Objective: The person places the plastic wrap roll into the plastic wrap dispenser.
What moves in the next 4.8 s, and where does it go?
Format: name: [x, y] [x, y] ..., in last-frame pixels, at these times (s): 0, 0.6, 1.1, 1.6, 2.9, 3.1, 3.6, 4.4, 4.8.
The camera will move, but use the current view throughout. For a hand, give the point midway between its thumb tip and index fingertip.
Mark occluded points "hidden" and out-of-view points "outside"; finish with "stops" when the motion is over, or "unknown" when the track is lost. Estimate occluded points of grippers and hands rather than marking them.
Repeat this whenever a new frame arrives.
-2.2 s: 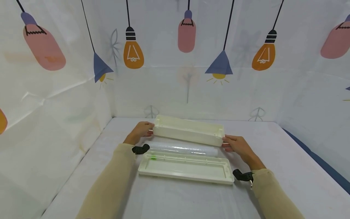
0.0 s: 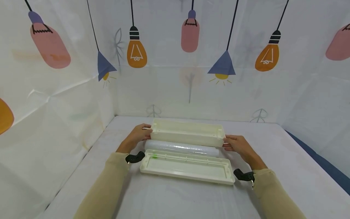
left hand: [151, 129] [151, 129] [151, 130] [150, 131] [146, 136] [145, 139] [143, 143] [143, 145] [143, 146]
right hand: [225, 138] [225, 140] [225, 140] [223, 140] [225, 147] [224, 150] [221, 155] stops

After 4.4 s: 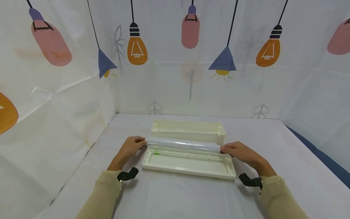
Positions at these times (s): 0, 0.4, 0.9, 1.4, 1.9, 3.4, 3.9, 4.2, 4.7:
roll of clear plastic wrap: [184, 145] [183, 145] [183, 143] [186, 139] [188, 133] [188, 122] stops
left hand: [145, 142] [145, 143] [144, 141] [147, 137] [151, 130] [152, 120] stops
right hand: [221, 151] [222, 151] [223, 148] [226, 143] [228, 138] [226, 126] [224, 124] stops

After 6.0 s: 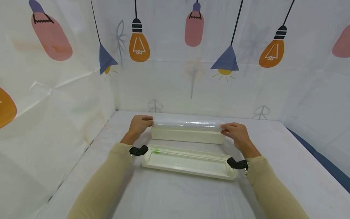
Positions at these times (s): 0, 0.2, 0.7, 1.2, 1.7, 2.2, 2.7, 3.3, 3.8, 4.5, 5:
left hand: [152, 120] [152, 120] [153, 122] [153, 122] [154, 122] [154, 123] [150, 128] [150, 141] [150, 148] [149, 148] [148, 144]
right hand: [224, 127] [224, 127] [223, 127] [223, 127] [224, 127] [224, 127] [229, 131] [232, 145] [233, 156] [230, 160] [229, 156]

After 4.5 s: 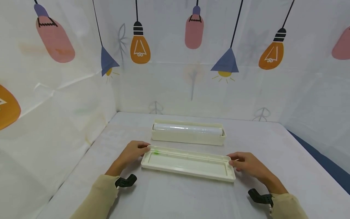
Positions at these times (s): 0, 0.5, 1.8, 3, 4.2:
cream dispenser lid with green label: [188, 164] [186, 161] [188, 152] [190, 146] [192, 125]
left hand: [149, 149] [148, 144] [147, 135] [148, 133] [149, 117]
right hand: [230, 161] [228, 157] [232, 149] [235, 142] [238, 125]

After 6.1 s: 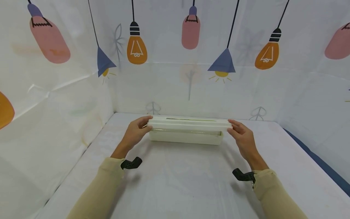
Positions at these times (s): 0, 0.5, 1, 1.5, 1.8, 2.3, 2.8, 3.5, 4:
right hand: [230, 125] [227, 128] [226, 131] [223, 132] [223, 132] [223, 131] [224, 130] [225, 129] [228, 129]

